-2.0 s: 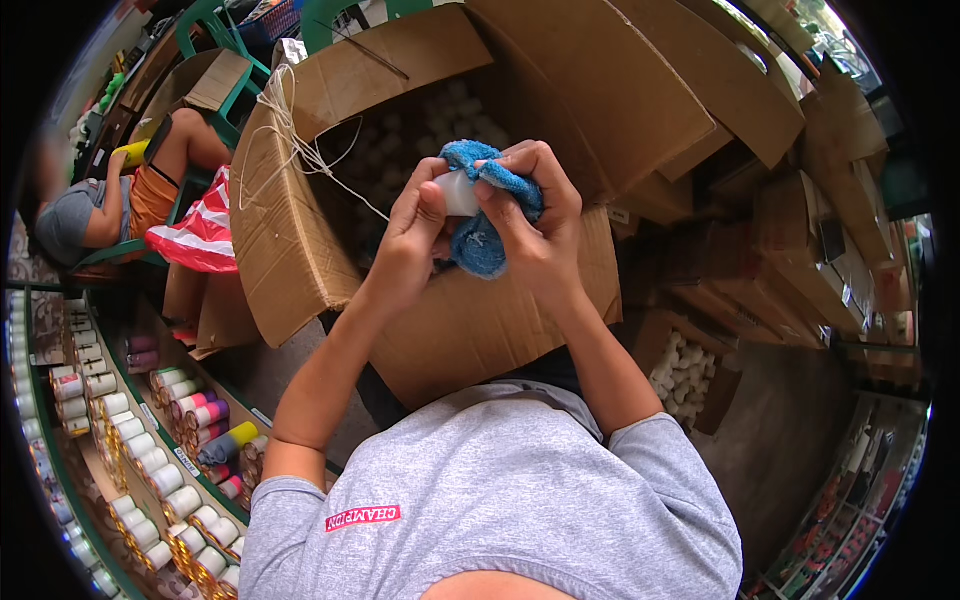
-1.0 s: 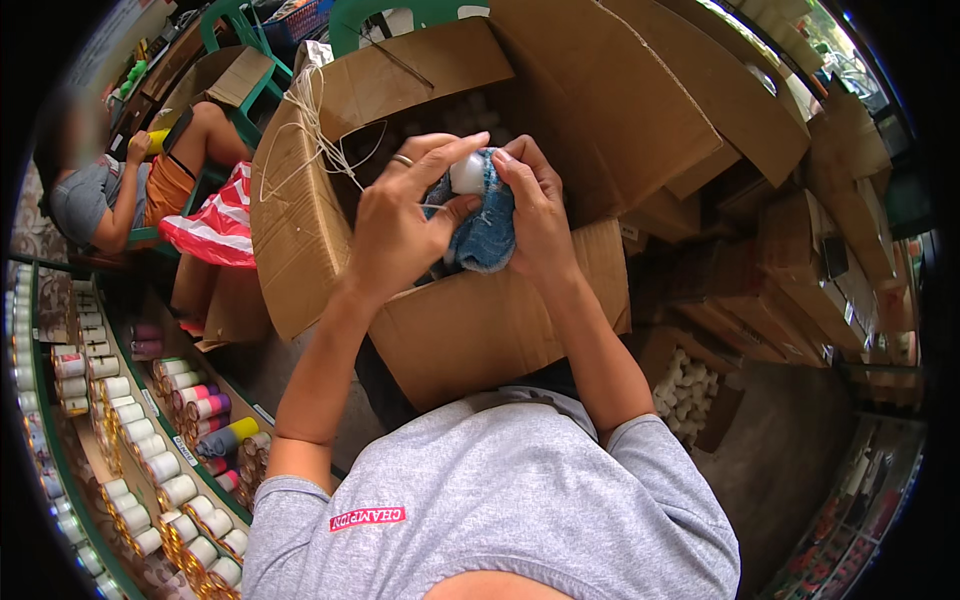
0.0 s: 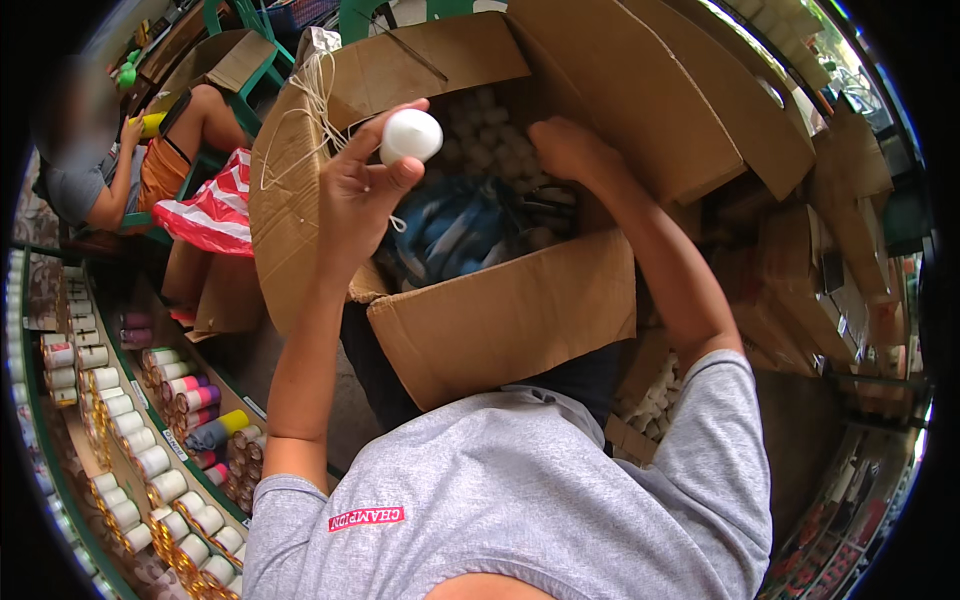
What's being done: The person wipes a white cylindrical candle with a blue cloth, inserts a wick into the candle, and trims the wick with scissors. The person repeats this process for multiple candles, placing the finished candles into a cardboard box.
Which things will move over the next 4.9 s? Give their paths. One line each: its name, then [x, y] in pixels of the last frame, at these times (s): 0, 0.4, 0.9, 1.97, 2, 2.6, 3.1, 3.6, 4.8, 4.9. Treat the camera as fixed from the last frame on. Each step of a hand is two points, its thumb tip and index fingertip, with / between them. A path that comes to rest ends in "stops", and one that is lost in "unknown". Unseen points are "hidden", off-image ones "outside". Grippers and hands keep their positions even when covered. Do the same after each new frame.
white cylindrical candle: [411, 138] [411, 157] [393, 154] [399, 176] [399, 176] [384, 136] [398, 150] [396, 131] [488, 173] [475, 160]
blue-handled scissors: hidden hidden [534, 206] [509, 257] [509, 258] [523, 190] hidden hidden hidden hidden
thin metal rod: [414, 55] [414, 55] [414, 55] [414, 55] [414, 55] [414, 55] [411, 45] [478, 151] [464, 153] [458, 149]
left hand: [425, 161]/[416, 109] [372, 148]/[420, 137] [348, 124]/[403, 148] [387, 129]/[412, 165] [388, 129]/[413, 166] [351, 116]/[395, 123] [360, 135]/[408, 143] [363, 118]/[400, 122] [490, 169]/[491, 138] [479, 157]/[472, 127]
right hand: [538, 167]/[530, 153] [540, 207]/[530, 192] [533, 241]/[542, 221] [597, 279]/[487, 276] [601, 279]/[486, 277] [505, 210]/[535, 190] [418, 56]/[437, 44] [583, 231]/[564, 205] [567, 239]/[558, 226] [557, 224]/[550, 217]

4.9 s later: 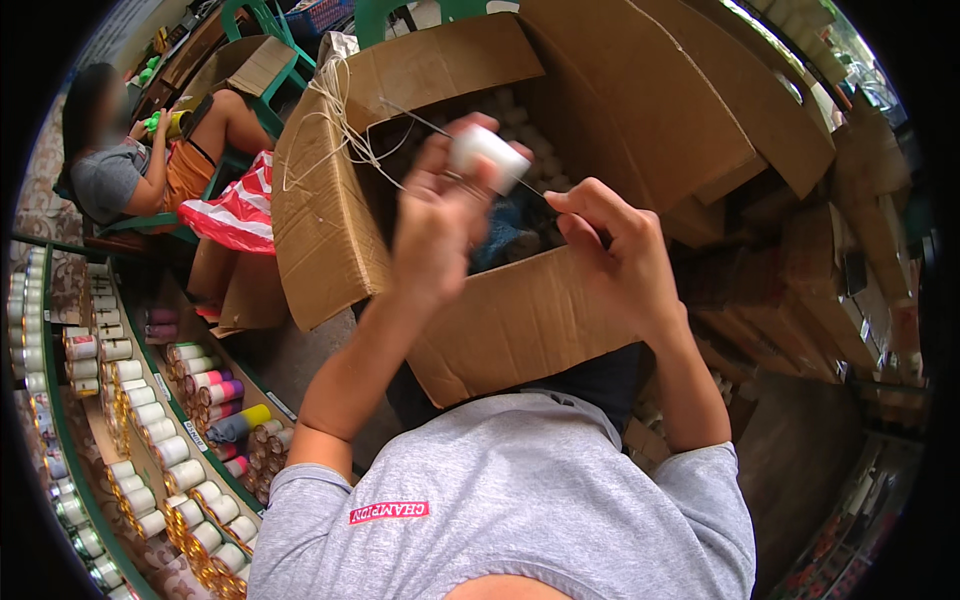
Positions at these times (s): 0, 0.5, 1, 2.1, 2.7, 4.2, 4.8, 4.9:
white cylindrical candle: [487, 159] [403, 140] [374, 115] [400, 151] [408, 164] [397, 189] [450, 185] [452, 185]
thin metal rod: [468, 148] [449, 45] [452, 63] stops
long white wick string: [348, 135] [317, 115] [319, 106] [334, 122] [336, 120] [342, 128] [363, 118] [364, 119]
left hand: [490, 155]/[484, 126] [440, 155]/[394, 112] [364, 117]/[344, 104] [350, 147]/[400, 146] [436, 185]/[400, 137] [443, 181]/[445, 186] [477, 202]/[471, 149] [476, 203]/[469, 148]
right hand: [571, 222]/[563, 215] [479, 56]/[469, 49] [402, 201]/[392, 169] [453, 159]/[463, 153] [465, 169]/[475, 159] [482, 184]/[485, 179] [517, 206]/[527, 206] [514, 207]/[525, 206]

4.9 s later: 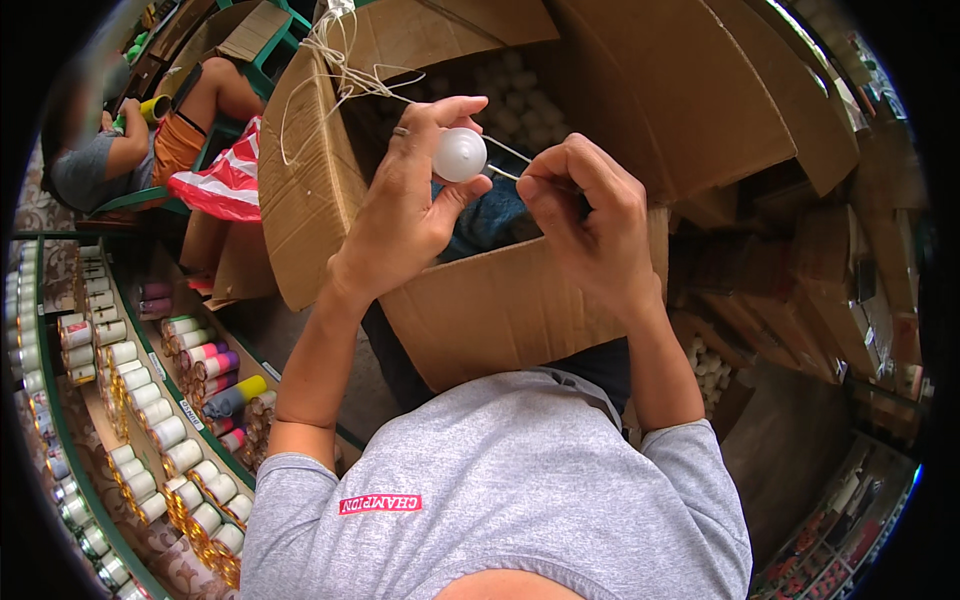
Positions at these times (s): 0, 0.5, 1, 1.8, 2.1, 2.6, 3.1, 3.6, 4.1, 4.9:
white cylindrical candle: [459, 154] [455, 164] [457, 168] [438, 159] [446, 157] [464, 172] [451, 184] [428, 170] [412, 169] [422, 171]
long white wick string: [357, 79] [354, 82] [354, 86] [341, 95] [337, 100] [338, 99] [331, 99] stops
left hand: [485, 175]/[481, 114] [480, 187]/[471, 133] [480, 193]/[482, 140] [460, 189]/[413, 121] [451, 170]/[424, 116] [474, 186]/[464, 142] [458, 139]/[466, 140] [457, 145]/[452, 150] [464, 144]/[443, 144] [468, 155]/[465, 145]
right hand: [529, 183]/[543, 183] [517, 191]/[535, 189] [508, 190]/[523, 186] [487, 173]/[500, 155] [478, 184]/[502, 155] [511, 131]/[517, 126] [504, 162]/[499, 160] [470, 145]/[478, 136] [471, 141]/[472, 147] [467, 157]/[480, 149]

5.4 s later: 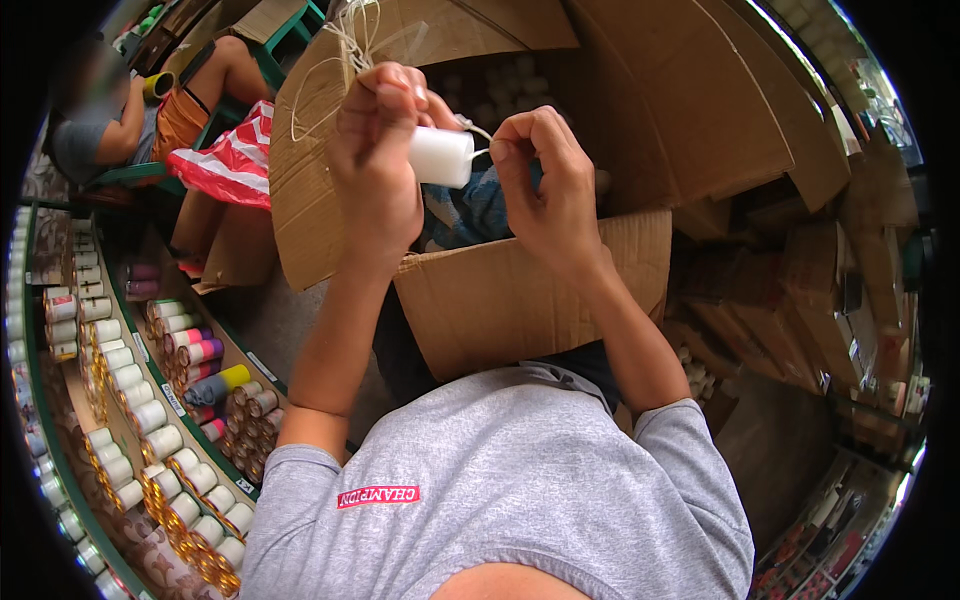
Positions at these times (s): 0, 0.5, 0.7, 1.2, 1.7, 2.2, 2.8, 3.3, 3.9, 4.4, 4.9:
white cylindrical candle: [441, 157] [500, 167] [418, 48] [457, 113] [484, 134] [499, 156] [504, 159] [318, 56] [406, 87] [699, 336] hidden
blue-handled scissors: hidden hidden hidden hidden [708, 62] [718, 129] [692, 155] [494, 184] [504, 168] [722, 339] [741, 335]
long white wick string: [357, 63] [373, 75] [356, 55] [367, 61] [371, 67] [375, 66] [378, 64] [369, 67] [355, 51] [363, 62] [363, 62]
left hand: [413, 88]/[419, 89] [506, 132]/[514, 127] [394, 35]/[449, 21] [483, 123]/[484, 87] [498, 140]/[495, 119] [523, 168]/[512, 134] [516, 177]/[505, 139] [294, 68]/[335, 28] [409, 115]/[420, 62] [477, 253]/[475, 220] [333, 339]/[337, 338]
right hand: [497, 143]/[509, 141] [505, 78]/[509, 77] [492, 65]/[475, 66] [569, 205]/[578, 192] [652, 60]/[648, 35] [679, 109]/[709, 83] [608, 139]/[635, 113] [522, 197]/[475, 165] [523, 144]/[475, 172] [723, 338]/[714, 321] [758, 326]/[758, 328]

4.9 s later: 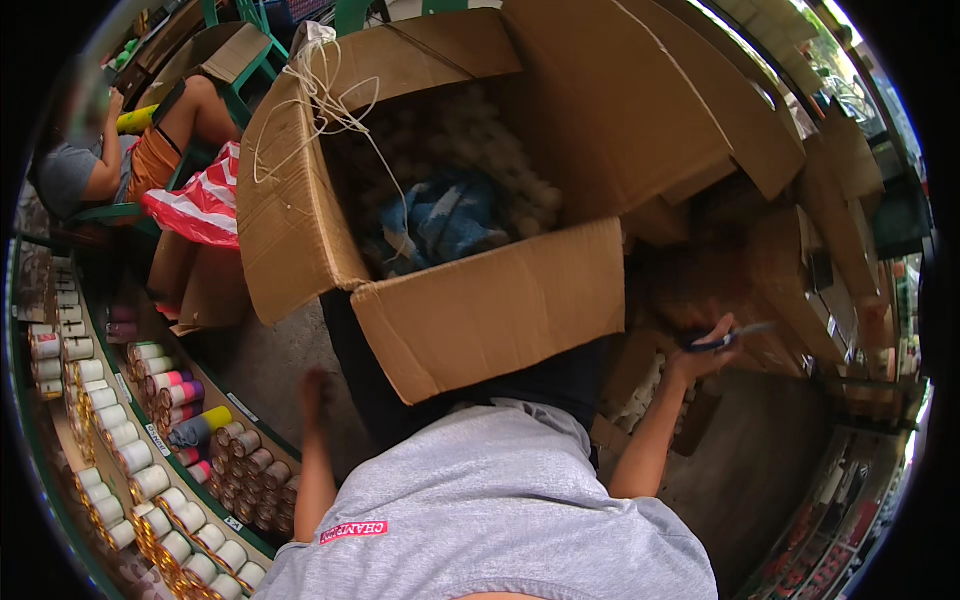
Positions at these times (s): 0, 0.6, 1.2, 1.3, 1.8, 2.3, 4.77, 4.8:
blue cloth: [442, 222] [442, 222] [442, 222] [442, 222] [442, 222] [442, 222] [444, 201] [454, 192]
blue-handled scissors: [720, 339] [681, 267] [613, 228] [543, 165] [534, 248] hidden hidden hidden
left hand: [320, 367]/[324, 366] [363, 397]/[367, 402] [257, 210]/[263, 212] [241, 165]/[248, 167] [415, 321]/[397, 296] [419, 325]/[399, 300] [474, 265]/[497, 259] [471, 263]/[500, 252]
right hand: [736, 328]/[737, 331] [718, 251]/[703, 246] [593, 199]/[626, 181] [545, 186]/[566, 162] [537, 256]/[550, 239] [529, 236]/[533, 231] [486, 192]/[478, 168] [492, 187]/[484, 164]

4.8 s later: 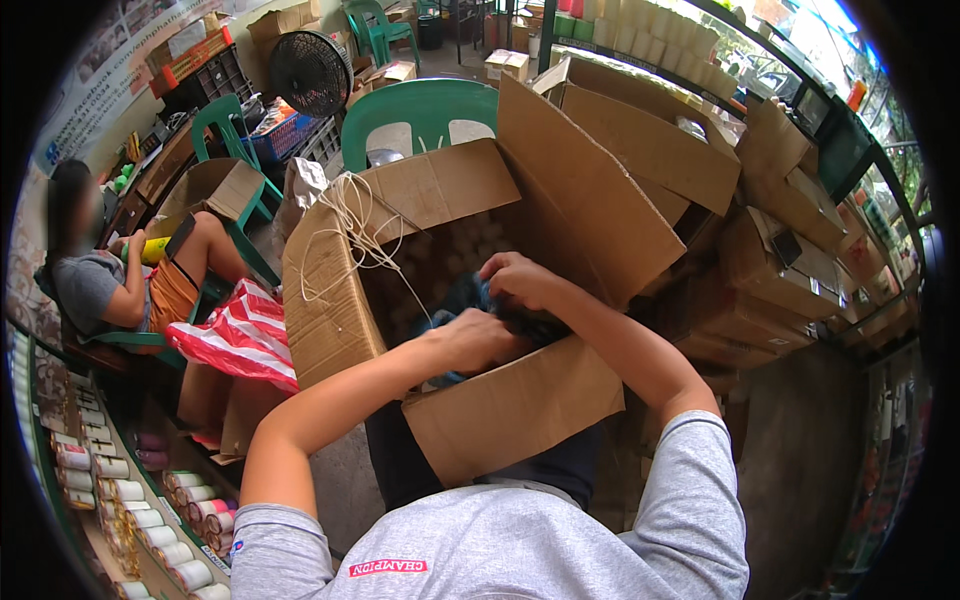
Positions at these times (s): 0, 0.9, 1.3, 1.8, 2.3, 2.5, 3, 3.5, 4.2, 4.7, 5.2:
white cylindrical candle: hidden [472, 311] [466, 307] [456, 310] [438, 309] [444, 310] [459, 311] [496, 328] [486, 262] [387, 331] [428, 325]
blue cloth: [462, 304] [492, 325] [494, 324] [482, 333] [465, 313] [466, 321] [487, 327] [493, 346] [478, 345] [465, 343] [465, 343]
left hand: [494, 357]/[514, 342] [468, 324]/[470, 286] [460, 317]/[463, 283] [465, 336]/[450, 281] [445, 325]/[445, 291] [449, 330]/[449, 306] [428, 275]/[459, 288] [478, 289]/[478, 307] [488, 268]/[495, 259] [415, 302]/[404, 303] [464, 304]/[455, 313]
right hand: [491, 292]/[478, 275] [507, 294]/[509, 286] [520, 303]/[519, 285] [503, 323]/[514, 311] [473, 322]/[477, 291] [471, 318]/[468, 299] [488, 316]/[491, 285] [518, 288]/[502, 302] [482, 278]/[492, 257] [530, 279]/[529, 277] [540, 317]/[533, 295]

